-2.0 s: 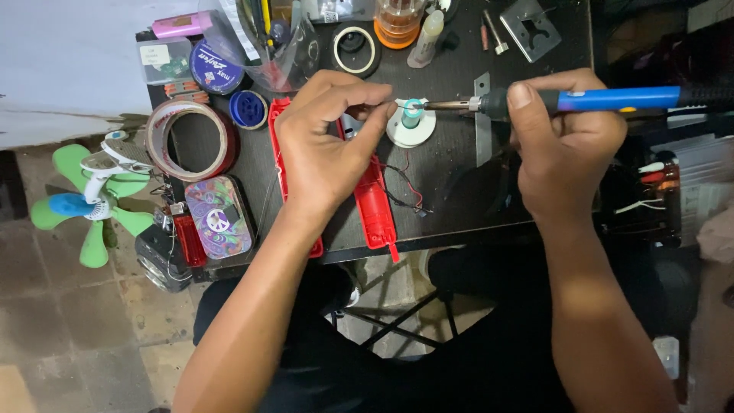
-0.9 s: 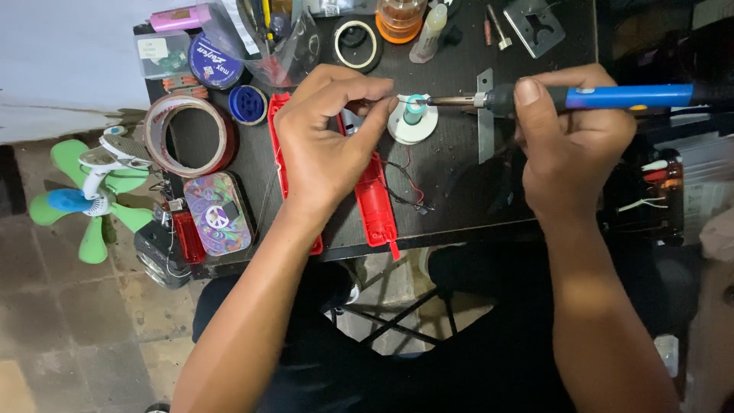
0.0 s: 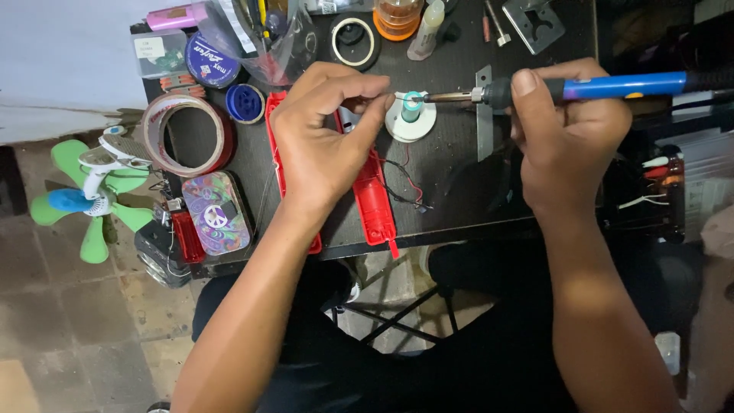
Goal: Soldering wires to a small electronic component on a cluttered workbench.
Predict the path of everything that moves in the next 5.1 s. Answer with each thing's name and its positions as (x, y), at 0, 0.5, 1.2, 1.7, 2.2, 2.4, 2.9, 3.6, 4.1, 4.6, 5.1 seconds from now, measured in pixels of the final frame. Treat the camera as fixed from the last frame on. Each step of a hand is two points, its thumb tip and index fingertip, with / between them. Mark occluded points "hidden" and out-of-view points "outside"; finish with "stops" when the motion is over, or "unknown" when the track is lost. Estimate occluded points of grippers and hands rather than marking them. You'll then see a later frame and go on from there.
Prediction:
blue-handled soldering iron: (555, 89) (582, 77) (604, 66) (568, 130) (434, 178) (405, 163) (418, 166) (469, 216) (470, 217) (475, 215) (499, 214)
small piece of sandpaper: hidden hidden (483, 102) (483, 102) (483, 102) (483, 102) (483, 102) (496, 101) (516, 111) (596, 99) (604, 128)
left hand: (385, 92)/(387, 85) (383, 92)/(385, 85) (357, 93)/(361, 77) (501, 187)/(511, 139) (409, 176)/(432, 139) (380, 161)/(398, 118) (406, 173)/(421, 122) (525, 248)/(493, 195) (526, 244)/(497, 202) (517, 210)/(511, 237) (534, 216)/(518, 225)
right hand: (521, 75)/(523, 92) (567, 56)/(568, 80) (619, 45)/(593, 60) (597, 126)/(556, 130) (435, 248)/(417, 236) (465, 263)/(465, 242) (566, 103)/(547, 96) (488, 119)/(496, 106) (528, 122)/(528, 86) (617, 109)/(614, 103) (586, 151)/(613, 150)

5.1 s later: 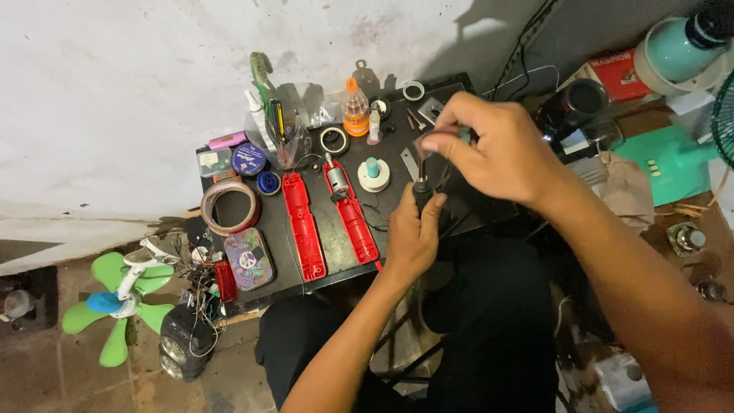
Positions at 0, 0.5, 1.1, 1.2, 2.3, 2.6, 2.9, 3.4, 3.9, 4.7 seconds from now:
small piece of sandpaper: (442, 138) (465, 108) (467, 114) (457, 131) (465, 118) (471, 111) (466, 118) (479, 102) (463, 128) (477, 99)
left hand: (439, 194)/(437, 207) (437, 197)/(433, 200) (440, 198)/(433, 205) (440, 198)/(433, 206) (431, 196)/(449, 193) (431, 197)/(449, 202) (430, 198)/(446, 208) (431, 198)/(447, 208) (427, 196)/(443, 202) (424, 196)/(442, 204)
right hand: (428, 143)/(438, 140) (448, 108)/(467, 113) (447, 117)/(466, 120) (436, 136)/(449, 136) (445, 123)/(461, 124) (450, 112)/(461, 116) (451, 119)/(456, 126) (460, 103)/(478, 111) (445, 139)/(468, 132) (457, 104)/(479, 108)

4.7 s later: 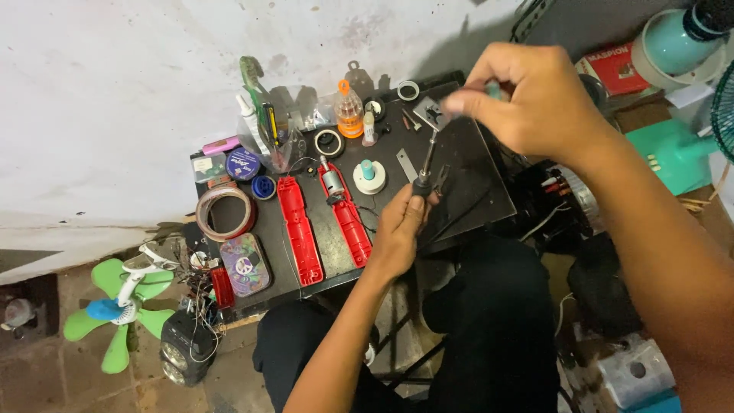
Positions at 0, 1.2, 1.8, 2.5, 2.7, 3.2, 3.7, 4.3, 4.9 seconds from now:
small piece of sandpaper: (469, 98) (469, 110) (464, 141) (464, 125) (462, 129) (478, 99) (484, 85) (478, 91) (482, 91)
left hand: (419, 197)/(437, 205) (420, 198)/(432, 222) (419, 198)/(434, 221) (417, 202)/(436, 219) (416, 201)/(435, 218) (420, 195)/(439, 201) (425, 195)/(421, 179) stops
right hand: (449, 103)/(471, 106) (453, 112)/(460, 119) (450, 143)/(453, 145) (449, 127)/(462, 126) (442, 146)/(450, 140) (455, 107)/(472, 113) (464, 87)/(488, 89) (457, 96)/(485, 91) (468, 99)/(483, 98)

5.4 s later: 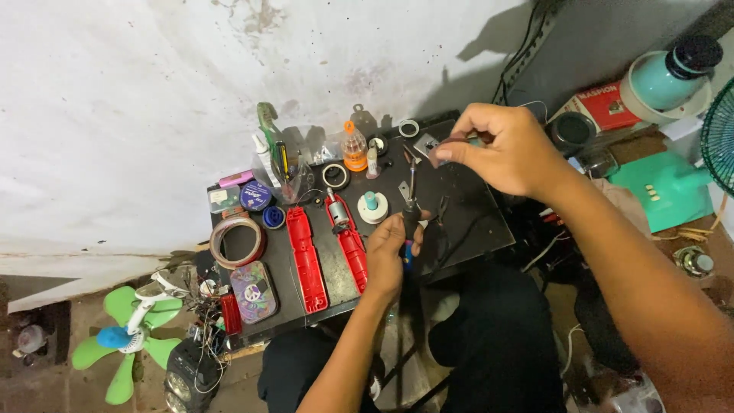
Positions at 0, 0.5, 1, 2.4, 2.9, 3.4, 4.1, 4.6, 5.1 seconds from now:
blue-handled soldering iron: (411, 220) (410, 225) (411, 227) (407, 221) (434, 238) (485, 153) (476, 159) (438, 158) (432, 164)
thin solder wire: hidden hidden hidden hidden hidden (307, 187) (329, 186) (340, 195) (348, 188)
small piece of sandpaper: (455, 147) (433, 154) (431, 152) (448, 200) (448, 200) (448, 200) hidden hidden hidden
left hand: (396, 213)/(424, 214) (399, 213)/(426, 222) (401, 215)/(429, 225) (398, 221)/(416, 210) (421, 242)/(425, 217) (319, 199)/(330, 189) (322, 192)/(327, 189) (337, 194)/(336, 192) (347, 189)/(344, 189)
right hand: (439, 149)/(453, 150) (418, 170)/(434, 163) (412, 169)/(430, 160) (487, 202)/(484, 199) (471, 239)/(439, 254) (506, 144)/(487, 158) (494, 151)/(475, 147) (447, 150)/(440, 145) (432, 164)/(437, 151)

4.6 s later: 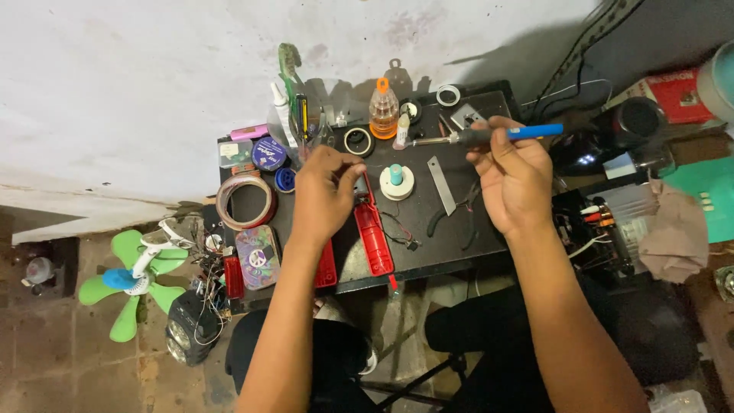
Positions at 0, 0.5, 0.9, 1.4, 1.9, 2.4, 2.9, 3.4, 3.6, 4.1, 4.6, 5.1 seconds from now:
blue-handled soldering iron: (487, 137) (477, 144) (475, 148) (469, 154) (466, 156) (465, 158) (464, 158) (464, 158) (465, 158) (471, 155) (466, 157) (465, 158)
thin solder wire: (365, 168) (375, 161) (380, 161) (381, 160) stops
left hand: (361, 166)/(361, 163) (374, 161)/(370, 161) (376, 163)/(375, 159) stops
right hand: (500, 129)/(492, 122) (478, 144)/(485, 128) (470, 150)/(478, 139) (460, 150)/(471, 145) (458, 153)/(468, 147) (458, 154)/(468, 148) (458, 155)/(467, 147) (457, 153)/(467, 148) (458, 154)/(468, 148) (465, 152)/(474, 145) (458, 154)/(469, 148) (457, 154)/(467, 148)

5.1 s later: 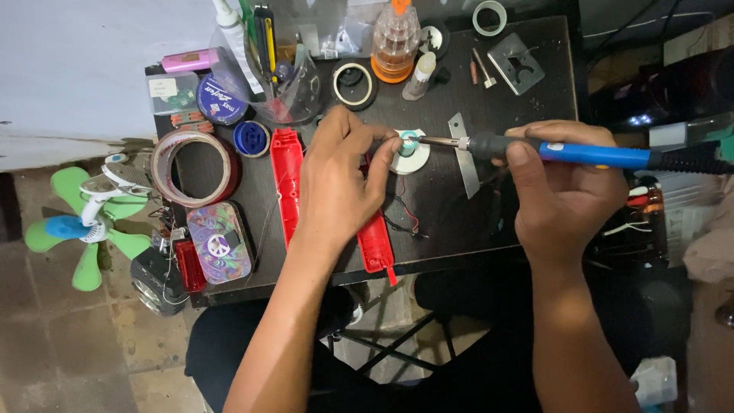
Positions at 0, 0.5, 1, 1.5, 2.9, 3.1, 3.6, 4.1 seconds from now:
blue-handled soldering iron: (528, 149) (526, 149) (525, 150) (547, 145) (592, 129) stops
thin solder wire: (400, 137) (402, 137) (402, 137) (392, 136) (288, 131) stops
left hand: (393, 140)/(389, 135) (395, 140)/(391, 136) (395, 142)/(394, 136) (387, 141)/(390, 139) (406, 151)/(401, 130) (411, 153)/(409, 135) (413, 149)/(411, 136) (414, 148)/(409, 136)
right hand: (515, 141)/(534, 134) (512, 140)/(534, 135) (511, 140)/(531, 134) (536, 135)/(558, 133) (608, 121)/(599, 123) stops

